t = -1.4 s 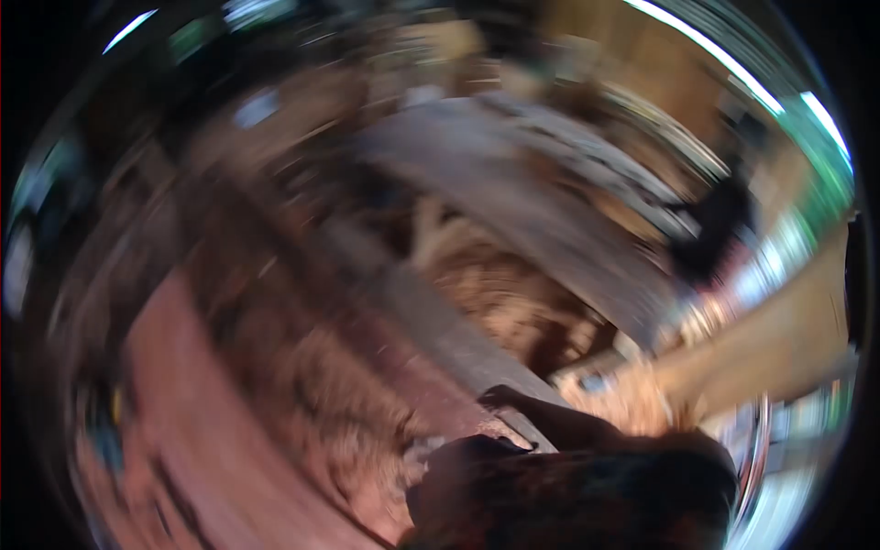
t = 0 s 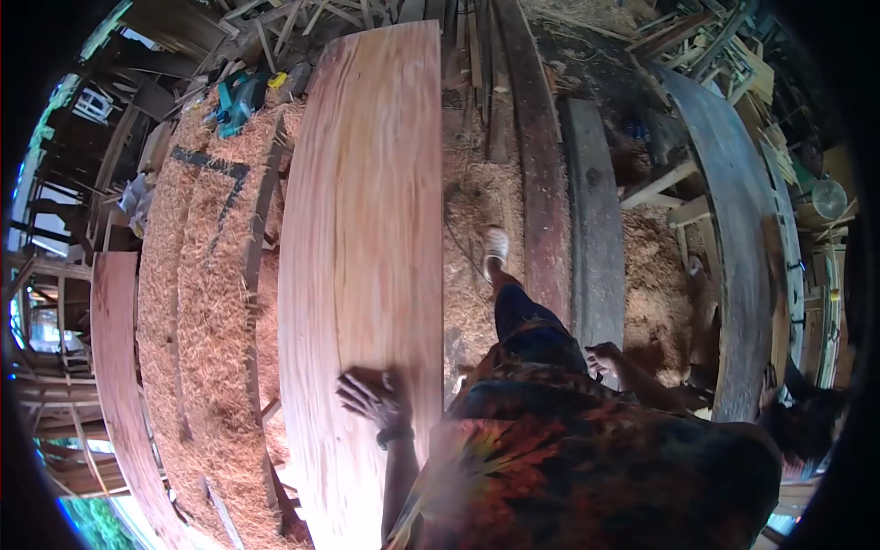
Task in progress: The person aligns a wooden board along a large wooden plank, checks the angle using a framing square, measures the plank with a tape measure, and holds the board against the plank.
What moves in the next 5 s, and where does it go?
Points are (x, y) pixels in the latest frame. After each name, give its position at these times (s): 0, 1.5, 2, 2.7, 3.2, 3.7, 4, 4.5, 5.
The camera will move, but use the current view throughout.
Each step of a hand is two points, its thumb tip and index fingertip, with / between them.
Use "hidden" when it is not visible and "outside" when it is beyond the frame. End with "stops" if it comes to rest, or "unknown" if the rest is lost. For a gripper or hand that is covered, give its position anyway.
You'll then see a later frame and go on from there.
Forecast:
metal framing square: (213, 164) (213, 164) (213, 164) (213, 164) (213, 164) (213, 164) (213, 164) (213, 166) (164, 187)
left hand: (385, 374)/(345, 374) (363, 54)/(335, 61) (325, 71)/(306, 88) (364, 34)/(347, 42) (366, 75)/(363, 85) (358, 59)/(362, 73) (348, 62)/(361, 75) (339, 55)/(355, 71) (341, 57)/(358, 74)
right hand: (584, 346)/(595, 354) (556, 73)/(559, 80) (526, 38)/(530, 44) outside (360, 17)/(358, 21) (236, 69)/(222, 77) (204, 115)/(188, 128) (200, 164)/(196, 175) (163, 171)/(160, 181)

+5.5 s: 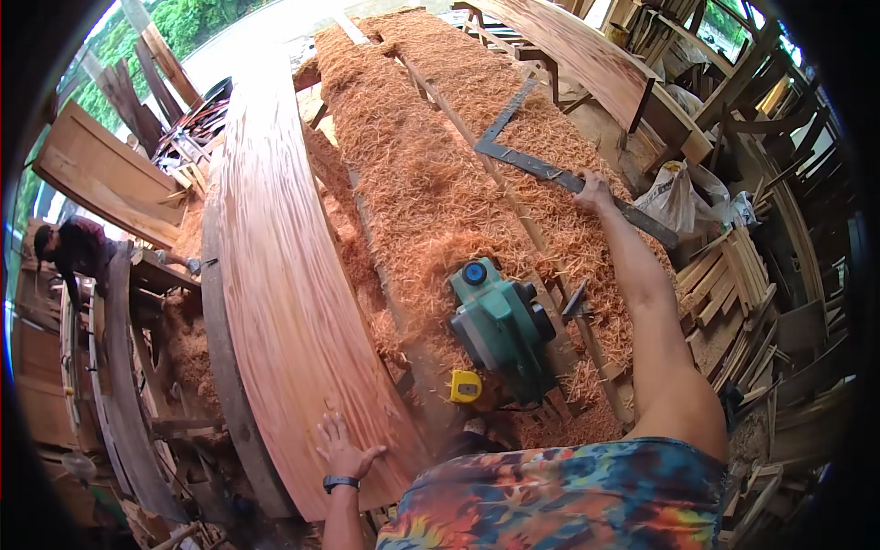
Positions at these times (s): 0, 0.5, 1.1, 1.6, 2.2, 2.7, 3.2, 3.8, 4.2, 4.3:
long narrow wooden board: (488, 168) (525, 218) (501, 190) (478, 176) (503, 175) (472, 126) (445, 120) (429, 150) (337, 265) (315, 276)
right hand: (573, 187)/(582, 172) (570, 371)/(581, 362) (563, 383)/(585, 364) (583, 379)/(592, 366) (624, 352)/(637, 335) (641, 329)/(648, 322) (640, 343)/(645, 332) (632, 375)/(630, 367) (477, 477)/(467, 455) (443, 482)/(434, 463)

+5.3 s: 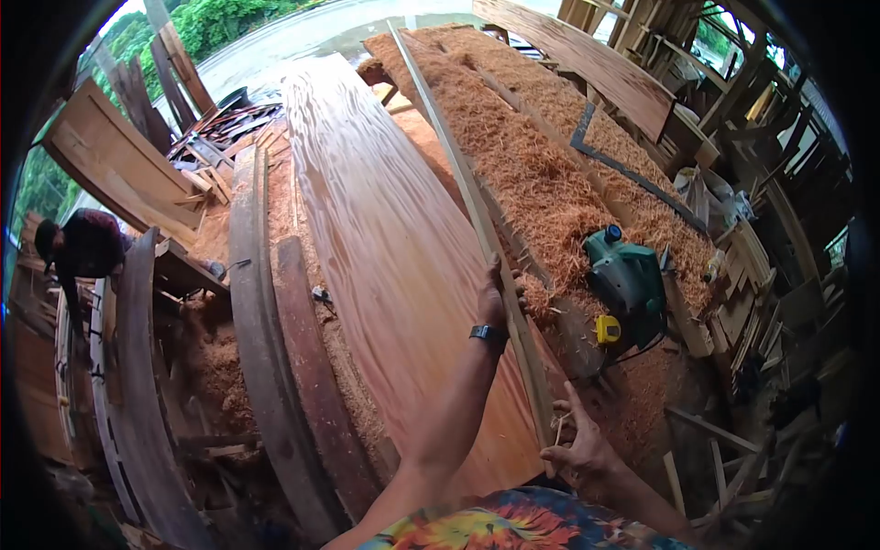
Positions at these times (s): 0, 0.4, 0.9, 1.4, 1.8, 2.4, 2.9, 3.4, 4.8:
long narrow wooden board: (470, 199) (474, 204) (479, 225) (477, 265) (495, 274) (493, 292) (497, 309) (490, 278) (490, 272)
left hand: (490, 257)/(520, 272) (506, 265)/(514, 283) (534, 300)/(532, 308) (539, 346)/(501, 353) (554, 369)/(519, 369) (547, 353)/(499, 349) (552, 355)/(510, 340) (553, 356)/(515, 340) unknown
right hand: (545, 446)/(569, 387) (530, 444)/(553, 395) (568, 470)/(575, 426) (577, 481)/(563, 463) (589, 486)/(576, 470) (584, 467)/(577, 455) (583, 454)/(577, 444) (582, 454)/(577, 441) (576, 455)/(570, 450)

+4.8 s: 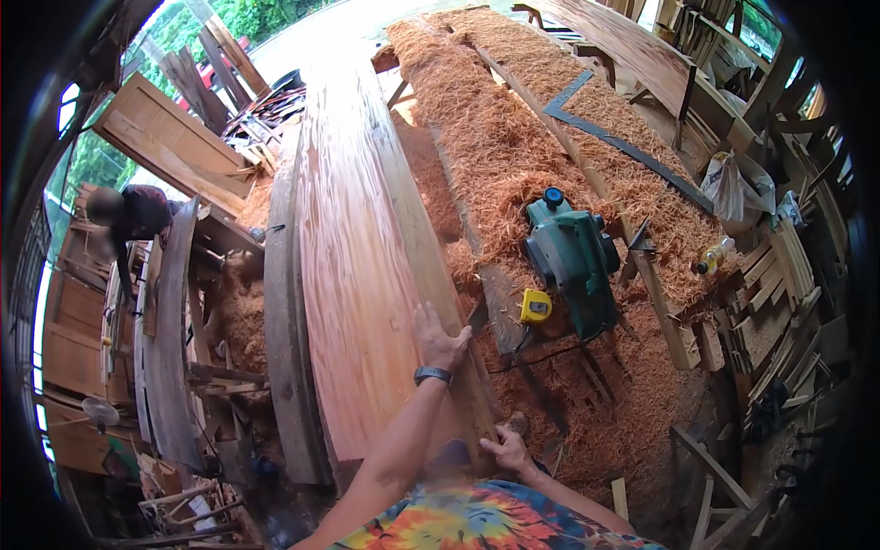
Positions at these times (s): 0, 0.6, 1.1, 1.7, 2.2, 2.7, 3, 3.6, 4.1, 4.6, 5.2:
long narrow wooden board: (415, 234) (416, 232) (428, 275) (428, 282) (438, 307) (401, 239) (431, 209) (539, 128) (617, 176) (635, 242) (635, 242)
yellow tape measure: (535, 307) (535, 307) (535, 307) (535, 307) (535, 307) (535, 307) (535, 307) (535, 307) (535, 307) (532, 306) (415, 421)
right hand: (482, 440)/(482, 434) (483, 447)/(484, 442) (506, 457)/(505, 451) (529, 427)/(530, 424) (468, 453)/(505, 415) (473, 474)/(519, 420) (524, 513)/(580, 464) (631, 346)/(669, 271) (672, 286)/(688, 238) (540, 314)/(528, 290) (417, 436)/(395, 396)

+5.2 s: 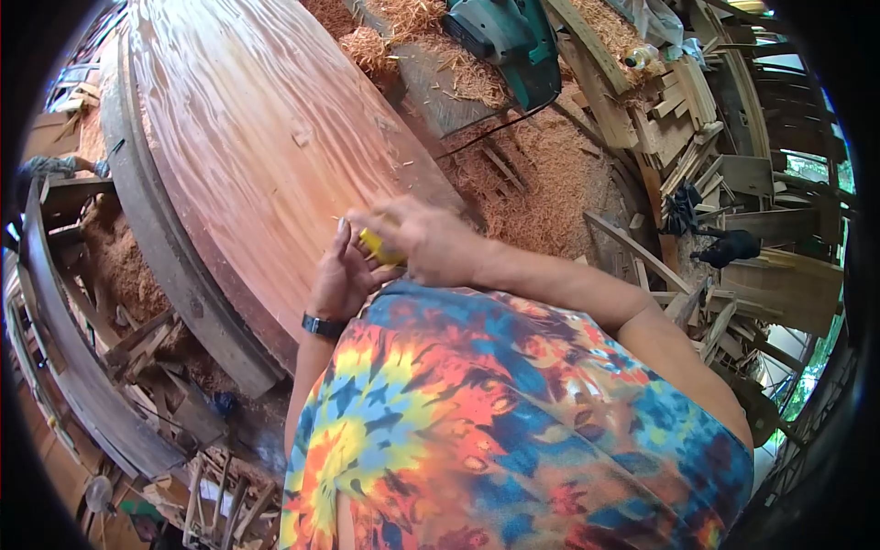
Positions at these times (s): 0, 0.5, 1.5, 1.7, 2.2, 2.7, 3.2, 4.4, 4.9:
yellow tape measure: (381, 241) (364, 267) (496, 156) (496, 157) (493, 165) (484, 187) (510, 140) (611, 38) (607, 42)
left hand: (346, 217)/(384, 218) (340, 259)/(350, 252) (281, 324)/(285, 330) (281, 324)/(284, 330) (282, 326)/(290, 328) (284, 317)/(283, 320) (359, 256)/(359, 256) (383, 238)/(376, 244) (385, 238)/(379, 244)
right hand: (399, 255)/(356, 211) (360, 288)/(351, 265) (502, 160)/(489, 157) (503, 159)/(490, 156) (501, 161)/(492, 160) (483, 208)/(475, 185) (504, 156)/(511, 138) (595, 20)/(605, 14) (588, 63)/(598, 34)

